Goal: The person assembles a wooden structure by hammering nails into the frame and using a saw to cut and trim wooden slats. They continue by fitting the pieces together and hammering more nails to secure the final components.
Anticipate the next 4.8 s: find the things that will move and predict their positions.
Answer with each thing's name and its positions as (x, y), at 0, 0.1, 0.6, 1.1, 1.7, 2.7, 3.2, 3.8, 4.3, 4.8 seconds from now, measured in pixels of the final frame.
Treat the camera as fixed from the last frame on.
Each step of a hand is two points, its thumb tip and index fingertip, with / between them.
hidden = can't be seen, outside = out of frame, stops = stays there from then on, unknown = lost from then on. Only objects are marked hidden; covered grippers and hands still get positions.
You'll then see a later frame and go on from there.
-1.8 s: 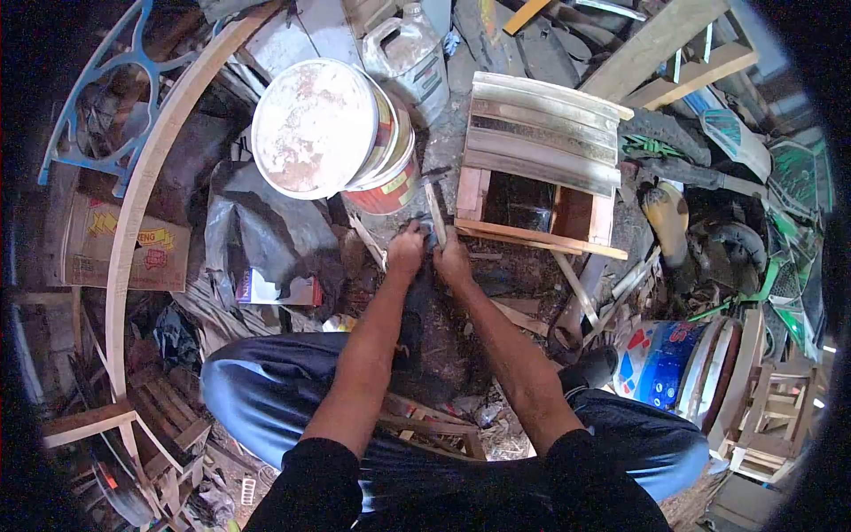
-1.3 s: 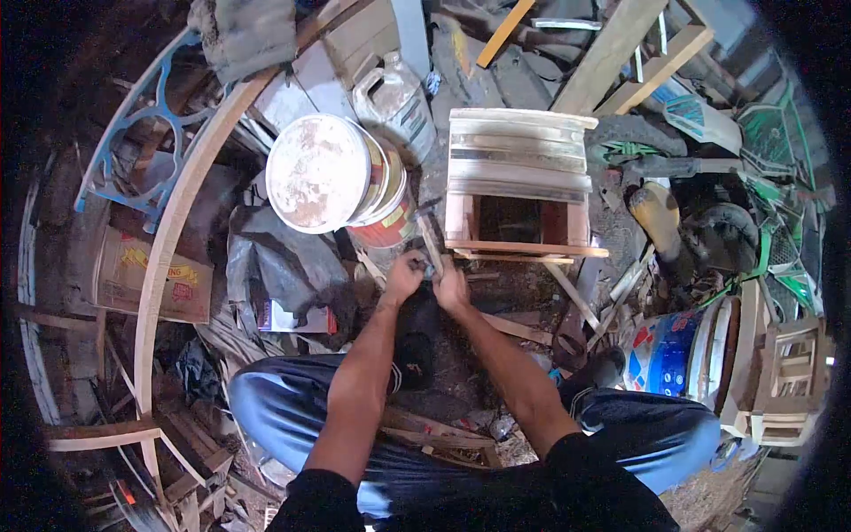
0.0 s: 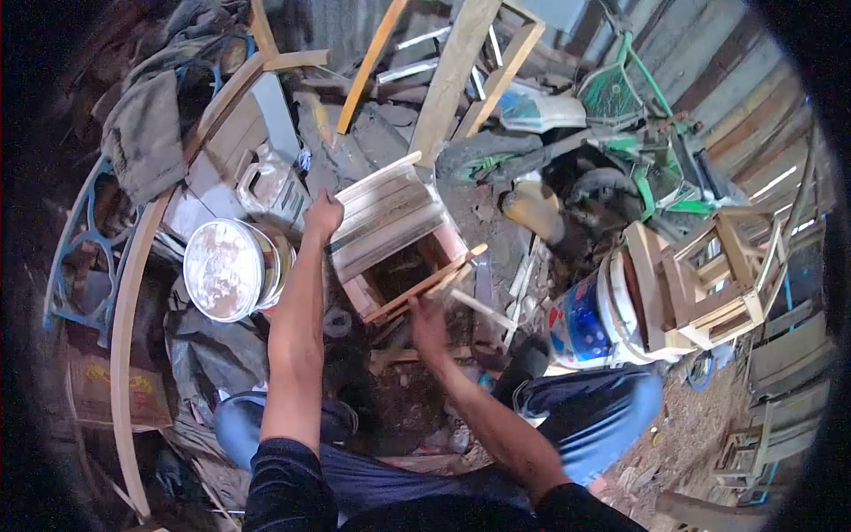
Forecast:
wooden-handled hammer: hidden hidden (477, 230) (463, 228) (463, 237) (464, 260) (438, 261) (434, 266) (437, 271) (456, 277)
slatted wooden box frame: (396, 239) (397, 242) (411, 247) (394, 259) (387, 261) stops
left hand: (334, 199)/(324, 194) (333, 201)/(322, 193) (348, 267)/(329, 262) (331, 270)/(323, 272) (424, 285)/(421, 283) (414, 295)/(409, 296) (409, 298)/(409, 295) (417, 304)/(417, 299) (413, 302)/(414, 299) (407, 287)/(409, 283)
right hand: (409, 299)/(417, 295) (404, 286)/(426, 280) (471, 260)/(478, 249) (462, 258)/(471, 249) (435, 286)/(440, 269) (438, 302)/(451, 288) (426, 311)/(439, 297) (428, 306)/(441, 293) (428, 313)/(438, 298) (479, 297)/(482, 285)

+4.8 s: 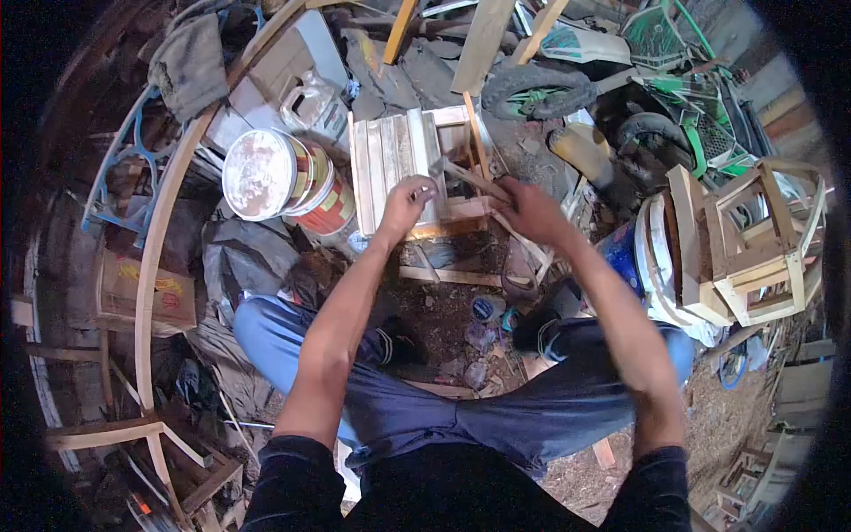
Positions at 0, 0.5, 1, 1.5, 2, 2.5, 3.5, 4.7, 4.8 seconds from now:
wooden-handled hammer: (476, 181) (526, 219) (481, 227) (484, 230) (490, 165) (455, 169) (457, 172) stops
left hand: (431, 194)/(434, 190) (432, 194)/(431, 190) (434, 195)/(435, 191) (436, 195)/(436, 190) (435, 194)/(437, 189) (437, 200)/(436, 197) (443, 210)/(443, 207) (439, 204)/(438, 196) (440, 205)/(439, 197)
right hand: (498, 202)/(504, 193) (511, 243)/(515, 239) (500, 237)/(506, 229) (501, 240)/(503, 228) (492, 199)/(509, 188) (454, 213)/(463, 200) (456, 208)/(463, 197) (460, 215)/(468, 202) (459, 214)/(466, 202)

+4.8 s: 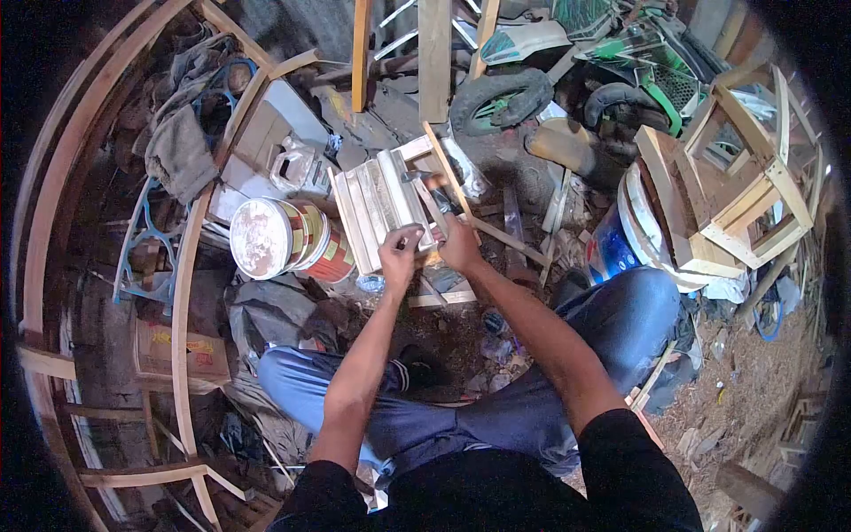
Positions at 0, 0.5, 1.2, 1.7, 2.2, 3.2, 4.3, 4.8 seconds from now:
wooden-handled hammer: (429, 203) (431, 205) (429, 205) (444, 204) (452, 240) (450, 237) (454, 239) (454, 245)
right hand: (440, 237)/(443, 225) (439, 237)/(443, 225) (437, 238)/(442, 225) (447, 238)/(459, 225) (464, 270)/(474, 257) (464, 266)/(473, 257) (466, 265)/(475, 251) (472, 276)/(475, 267)

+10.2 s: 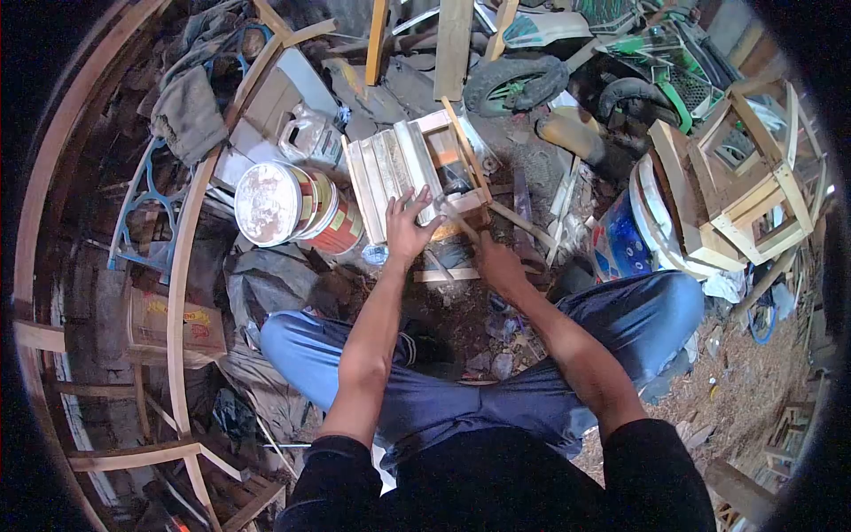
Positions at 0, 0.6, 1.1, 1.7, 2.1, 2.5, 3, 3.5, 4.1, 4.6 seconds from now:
wooden-handled hammer: (460, 223) (472, 223) (463, 220) (473, 211) (469, 210) (461, 217) (465, 219) (466, 218) (465, 205) (467, 223)
left hand: (443, 219)/(430, 202) (443, 219)/(431, 201) (441, 219)/(428, 203) (443, 219)/(429, 202) (444, 220)/(430, 202) (445, 222)/(429, 204) (440, 220)/(426, 198) (441, 220)/(425, 191) (440, 219)/(417, 180) (443, 220)/(427, 185)
right hand: (480, 250)/(484, 239) (482, 248)/(491, 240) (479, 245)/(483, 231) (481, 233)/(490, 220) (481, 237)/(490, 235) (478, 242)/(486, 236) (480, 241)/(488, 230) (479, 242)/(488, 231) (478, 235)/(487, 226) (485, 247)/(490, 237)

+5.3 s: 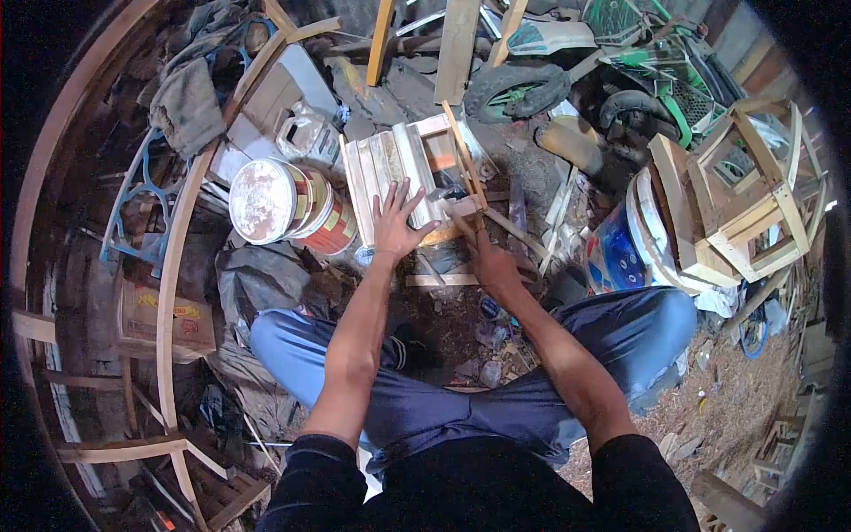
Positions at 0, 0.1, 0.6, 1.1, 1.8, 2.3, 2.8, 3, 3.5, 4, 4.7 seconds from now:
wooden-handled hammer: (461, 223) (459, 230) (455, 210) (456, 223) (461, 222) (461, 192) (431, 184) (426, 186) (521, 201) (540, 214) (563, 214)
thin wooden stick: (516, 233) (516, 233) (516, 233) (516, 233) (516, 233) (516, 233) (516, 233) (516, 233) (516, 233) (516, 233) (554, 210)
left hand: (437, 225)/(424, 190) (437, 225)/(424, 189) (433, 227)/(423, 189) (435, 228)/(422, 188) (433, 230)/(419, 188) (413, 223)/(392, 185) (405, 222)/(376, 188) (405, 224)/(377, 191) (456, 219)/(459, 200) (503, 251)/(504, 242) (532, 221)/(544, 202)
right hand: (478, 252)/(481, 239) (479, 254)/(482, 241) (471, 239)/(479, 231) (472, 253)/(480, 246) (480, 254)/(484, 241) (466, 223)/(477, 215) (444, 212)/(455, 207) (443, 222)/(453, 214) (518, 223)/(530, 214) (541, 236)/(548, 226) (569, 219)/(574, 219)

